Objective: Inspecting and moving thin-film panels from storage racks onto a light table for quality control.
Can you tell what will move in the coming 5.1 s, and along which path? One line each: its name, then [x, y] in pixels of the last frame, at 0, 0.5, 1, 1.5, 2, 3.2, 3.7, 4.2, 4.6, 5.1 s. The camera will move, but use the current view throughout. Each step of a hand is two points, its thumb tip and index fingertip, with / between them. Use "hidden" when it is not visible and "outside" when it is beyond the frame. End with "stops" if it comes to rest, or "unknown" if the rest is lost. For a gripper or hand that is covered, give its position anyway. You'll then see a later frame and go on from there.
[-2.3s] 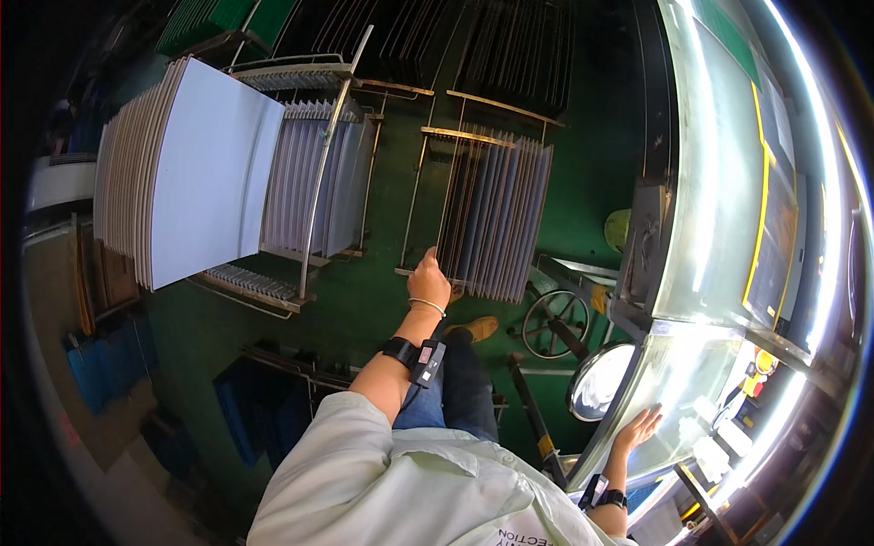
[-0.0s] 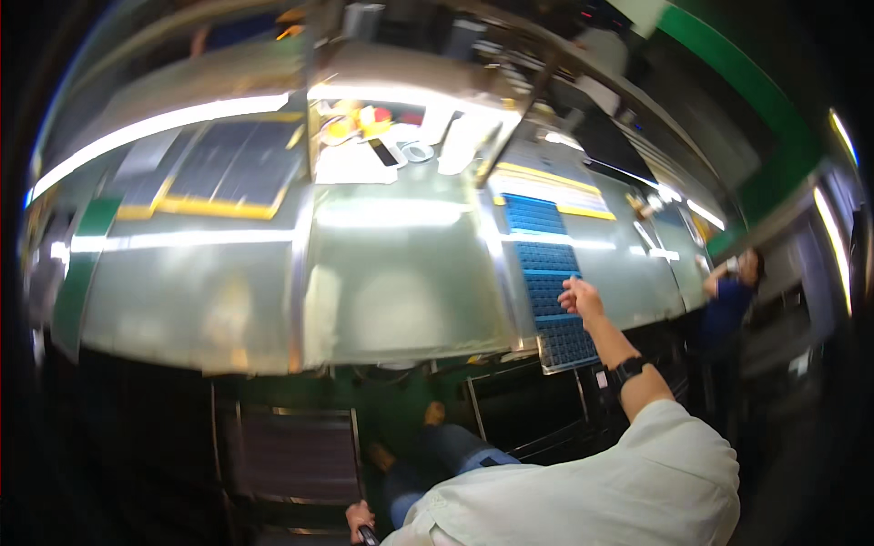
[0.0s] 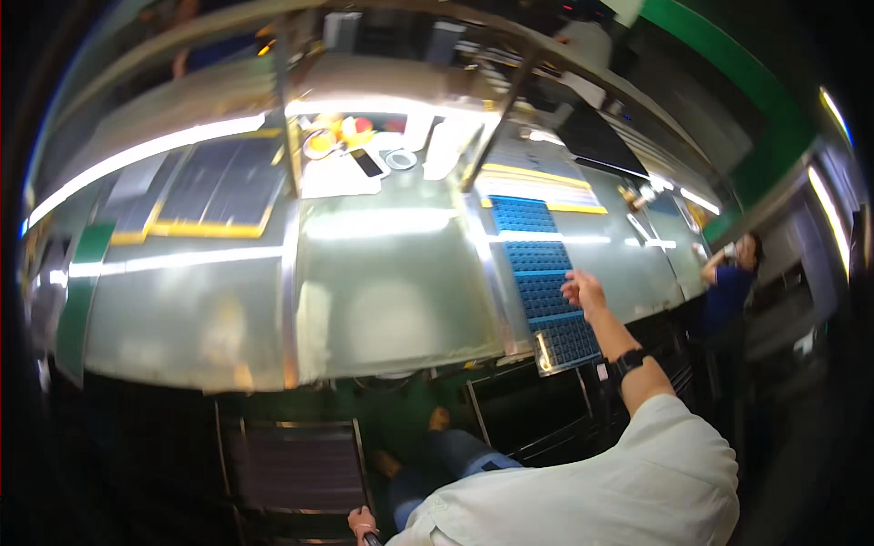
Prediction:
glossy black panel: [601, 141] [608, 134] [618, 138] [616, 159] stops
blue rectangular board: hidden hidden hidden hidden hidden [583, 425] [675, 399] [559, 302] [444, 305] [405, 323]
blue rectangular board: [541, 276] [541, 276] [541, 276] [541, 276] [541, 276] [541, 276] [541, 276] [541, 276] [541, 276] [550, 292]
black patterned film: [541, 276] [541, 276] [541, 276] [541, 276] [541, 276] [541, 276] [541, 276] [541, 276] [541, 276] [546, 295]
left hand: [364, 508]/[363, 511] [381, 371]/[358, 344] [483, 333]/[473, 333] [532, 381]/[524, 393] [502, 390]/[492, 398] [431, 437]/[428, 443] [477, 374]/[470, 384] [490, 331]/[493, 330] [321, 335]/[318, 331] [385, 373]/[358, 330]
right hand: [577, 266]/[567, 277] [607, 161]/[601, 163] [645, 173]/[647, 171] [643, 221]/[630, 221] [528, 431]/[528, 430] [580, 444]/[574, 453] [675, 444]/[666, 449] [581, 340]/[581, 357] [553, 330]/[545, 329] [572, 368]/[570, 377]

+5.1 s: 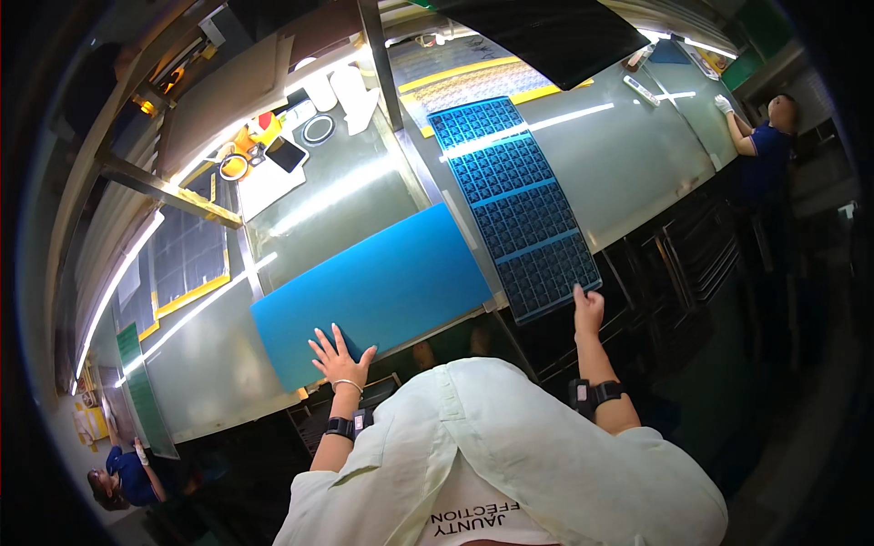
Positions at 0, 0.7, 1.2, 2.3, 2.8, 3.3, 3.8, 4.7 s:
blue rectangular board: [516, 205] [604, 213] [521, 225] [531, 259] [532, 233] [486, 187] stops
black patterned film: hidden hidden [521, 225] [542, 220] [542, 199] [482, 224] [389, 334] [380, 331]
black patterned film: [516, 205] [598, 211] hidden hidden hidden hidden hidden hidden
left hand: [370, 356]/[330, 329] [462, 289]/[479, 283] [516, 269]/[526, 281] [487, 227]/[513, 240] [514, 236]/[509, 239] [448, 218]/[461, 215] [272, 320]/[283, 320] [266, 366]/[258, 375]
right hand: [565, 287]/[567, 293] [656, 322]/[653, 308] [531, 353]/[537, 323] [610, 282]/[606, 284] [612, 250]/[607, 246] [575, 274]/[547, 261] [447, 354]/[428, 352] [503, 309]/[512, 309]

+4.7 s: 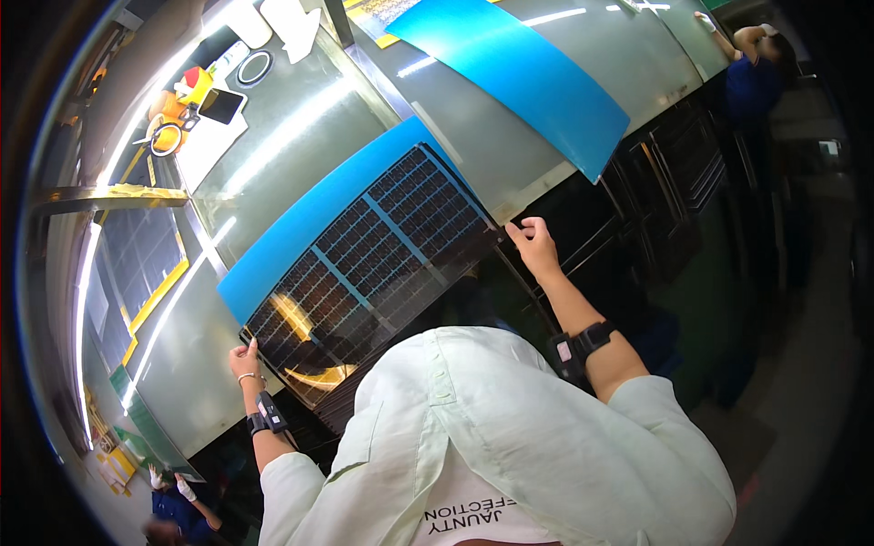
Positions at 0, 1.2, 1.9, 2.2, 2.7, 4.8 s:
blue rectangular board: [341, 232] [341, 232] [341, 232] [341, 232] [341, 232] [344, 260]
black patterned film: [366, 273] [348, 245] [346, 247] [343, 251] [344, 254] [345, 259]
left hand: [252, 340]/[246, 353] [214, 303]/[213, 304] [218, 304]/[217, 305] [226, 298]/[223, 300] [240, 295]/[215, 292] [294, 370]/[299, 381]
right hand: [504, 228]/[513, 227] [487, 210]/[496, 213] [485, 212]/[496, 215] [490, 214]/[502, 216] [497, 212]/[510, 214] [456, 268]/[420, 236]

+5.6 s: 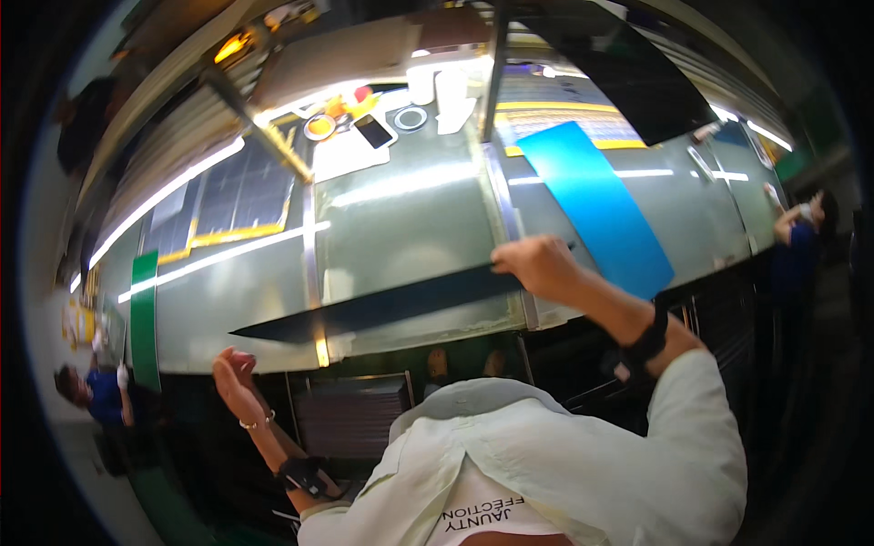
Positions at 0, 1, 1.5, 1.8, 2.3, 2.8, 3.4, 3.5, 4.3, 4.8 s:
blue rectangular board: [403, 300] [456, 289] [459, 282] stops
blue rectangular board: [598, 202] [619, 267] [706, 331] [636, 308] [616, 296] [625, 292] [619, 232] stops
black patterned film: hidden hidden [652, 300] [602, 291] [634, 287] [742, 329] hidden [772, 457] [481, 287] [427, 314]
left hand: [228, 358]/[240, 353] [414, 286]/[404, 256] [606, 296]/[616, 312] [574, 291]/[589, 310] [572, 264]/[587, 281] [594, 267]/[588, 264] [591, 304]/[572, 339] [595, 350]/[570, 380] [347, 267]/[349, 263] [295, 310]/[298, 311]
right hand: [503, 268]/[503, 262] [636, 337]/[627, 332] [649, 413]/[664, 388] [558, 385]/[583, 359] [622, 364]/[622, 366] [777, 413]/[776, 414] unknown

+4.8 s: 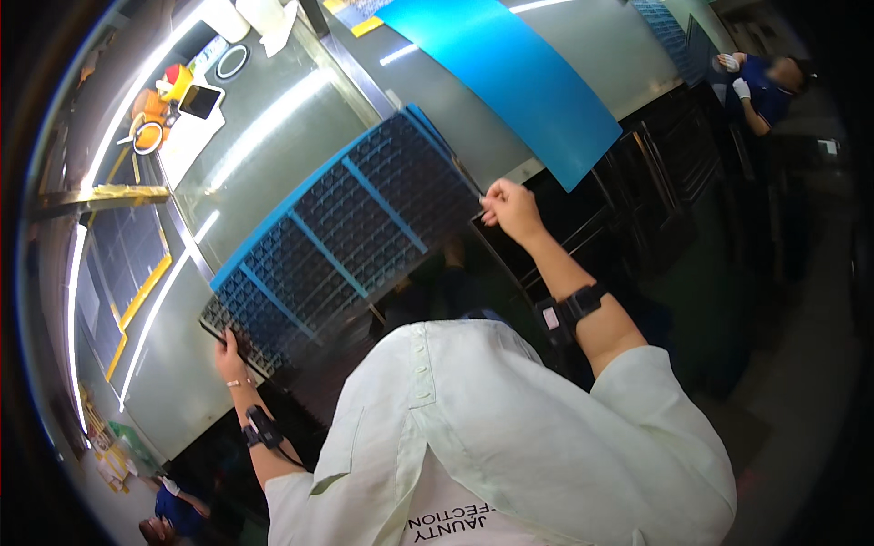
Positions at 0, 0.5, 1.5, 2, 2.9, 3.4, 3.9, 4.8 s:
blue rectangular board: [335, 225] [335, 225] [335, 225] [335, 225] [335, 225] [342, 251] [297, 123] hidden
black patterned film: [348, 253] [345, 243] [352, 235] [350, 241] [345, 237] [347, 242] [318, 117] outside
left hand: [227, 330]/[232, 328] [221, 322]/[222, 318] [235, 295]/[214, 281] [239, 287]/[219, 278] [244, 313]/[219, 316] [272, 358]/[291, 362] [154, 370]/[154, 351] [400, 240]/[409, 241]
right hand: [486, 199]/[489, 201] [487, 202]/[496, 203] [502, 201]/[511, 201] [485, 187]/[473, 160] [513, 227]/[516, 211] [486, 208]/[482, 217] [623, 160]/[593, 122] outside/[633, 8]

